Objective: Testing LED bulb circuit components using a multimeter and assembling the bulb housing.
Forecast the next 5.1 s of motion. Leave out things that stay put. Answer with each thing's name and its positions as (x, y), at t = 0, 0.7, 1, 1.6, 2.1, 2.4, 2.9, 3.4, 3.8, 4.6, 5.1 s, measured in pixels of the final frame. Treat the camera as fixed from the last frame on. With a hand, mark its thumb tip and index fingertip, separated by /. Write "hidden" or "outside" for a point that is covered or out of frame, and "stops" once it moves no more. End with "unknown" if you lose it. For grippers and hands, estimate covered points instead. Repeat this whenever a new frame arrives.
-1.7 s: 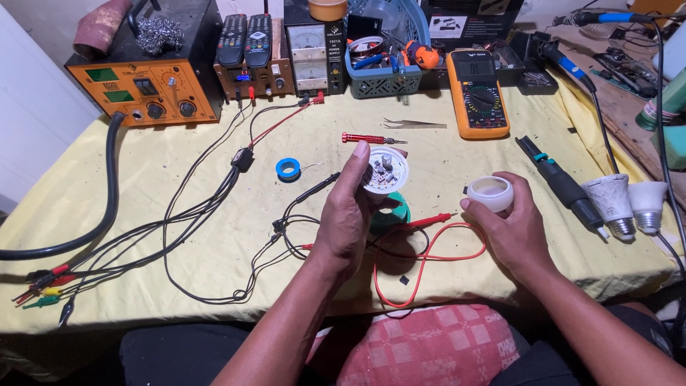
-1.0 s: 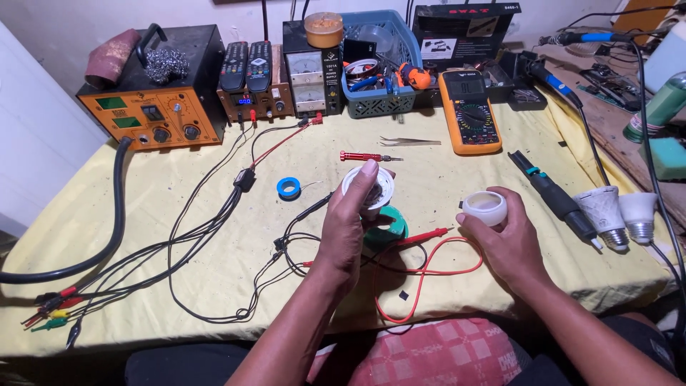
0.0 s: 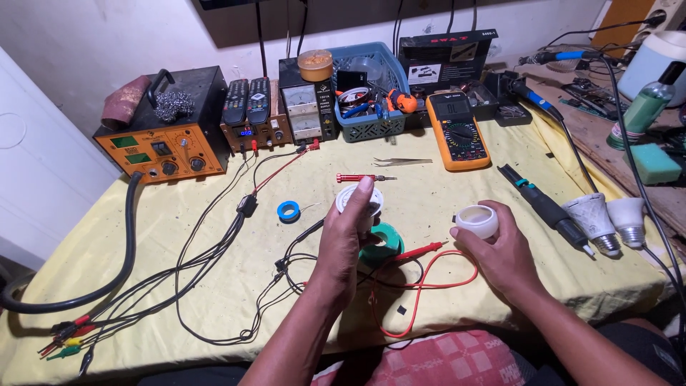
white LED bulb body with screw base: (360, 206) (384, 200) (393, 205) (388, 210) (385, 204) (385, 200) (384, 202) (383, 202) (382, 196) (376, 201) (371, 204)
frosted bulb dome: (477, 222) (445, 190) (428, 195) (419, 200) (421, 196) (420, 196) (420, 197) (422, 198) (423, 199) (420, 200) (415, 201)
left hand: (373, 183)/(372, 198) (403, 213)/(387, 178) (409, 222)/(399, 175) (405, 230)/(394, 179) (403, 227)/(389, 185) (392, 223)/(382, 182) (388, 227)/(384, 189) (378, 226)/(380, 178) (375, 194)/(375, 171) (374, 211)/(374, 190) (383, 212)/(385, 193)
right hand: (450, 232)/(482, 205) (438, 219)/(438, 163) (423, 229)/(409, 167) (415, 218)/(400, 170) (421, 222)/(407, 170) (415, 231)/(411, 168) (413, 219)/(405, 161) (409, 235)/(403, 177) (406, 240)/(406, 172) (404, 231)/(400, 181) (399, 227)/(393, 189)

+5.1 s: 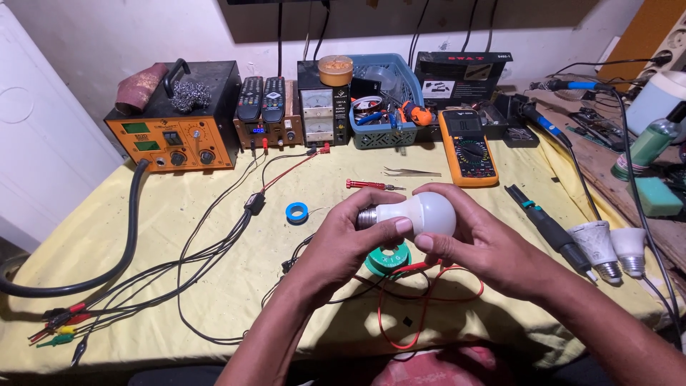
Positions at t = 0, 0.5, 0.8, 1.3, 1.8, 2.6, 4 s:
white LED bulb body with screw base: (393, 214) (392, 213) (394, 214) (391, 245) (399, 251) (382, 247) (392, 239)
frosted bulb dome: (435, 214) (436, 212) (437, 211) (422, 224) (427, 232) (411, 230) (436, 236)
left hand: (407, 223)/(406, 204) (407, 222)/(406, 205) (409, 219)/(408, 208) (418, 276)/(413, 267) (419, 279)/(411, 277) (413, 270)/(408, 270) (410, 267)/(398, 235)
right hand: (419, 240)/(412, 201) (419, 230)/(412, 208) (418, 220)/(415, 218) (408, 227)/(399, 227) (404, 226)/(408, 236) (382, 227)/(376, 210) (415, 243)/(412, 226)

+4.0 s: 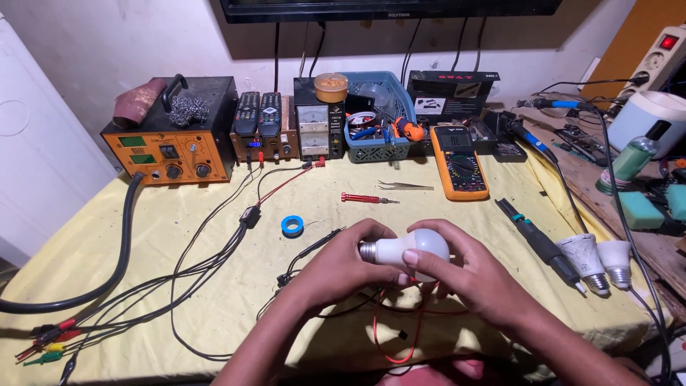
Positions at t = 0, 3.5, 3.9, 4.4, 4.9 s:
left hand: (405, 280)/(393, 248) (377, 277)/(367, 259) stops
right hand: (410, 256)/(406, 239) (601, 247)/(600, 245) (585, 266)/(602, 251) (592, 276)/(602, 265) (588, 278)/(596, 272)

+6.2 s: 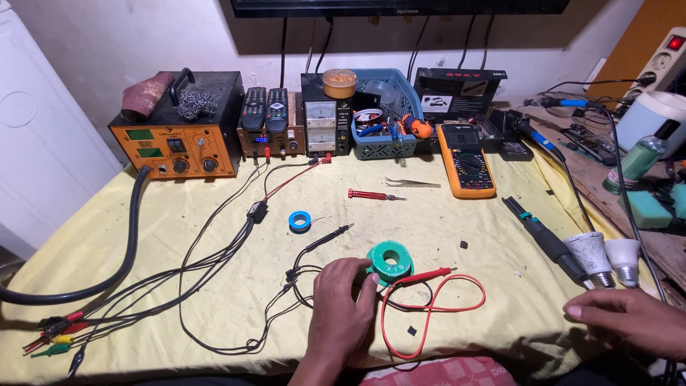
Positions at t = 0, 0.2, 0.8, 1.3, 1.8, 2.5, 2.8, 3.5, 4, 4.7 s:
small white LED bulb body: (624, 259) (624, 259) (624, 259) (624, 259) (621, 253) (465, 222) (400, 251) (630, 251) (619, 262) (619, 262)
scuffed white LED bulb body: (591, 255) (591, 255) (587, 250) (592, 250) (591, 258) (591, 258) (591, 258) (591, 258) (591, 254) (477, 209)
right hand: (571, 312)/(564, 320) (602, 287)/(603, 287) (587, 265)/(600, 274) (592, 263)/(610, 267) (611, 265)/(638, 254) (452, 234)/(466, 209) (395, 264)/(407, 239) (625, 258)/(633, 252) (601, 261)/(610, 250) (465, 222)/(475, 202)

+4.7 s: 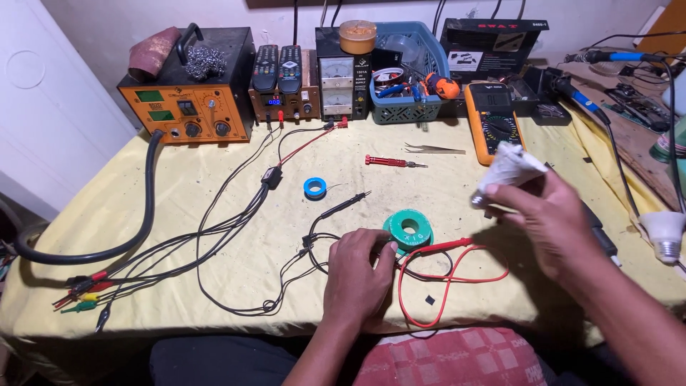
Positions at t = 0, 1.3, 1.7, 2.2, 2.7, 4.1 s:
scuffed white LED bulb body: (507, 173) (418, 214) (418, 214) (418, 212) (416, 210) (412, 207)
left hand: (391, 245)/(391, 242) (386, 243)/(387, 231) (375, 222)/(379, 211) (420, 234)/(405, 167) (435, 225)/(400, 169) (407, 196)/(399, 188)
right hand: (490, 189)/(502, 168) (459, 249)/(447, 237) stops

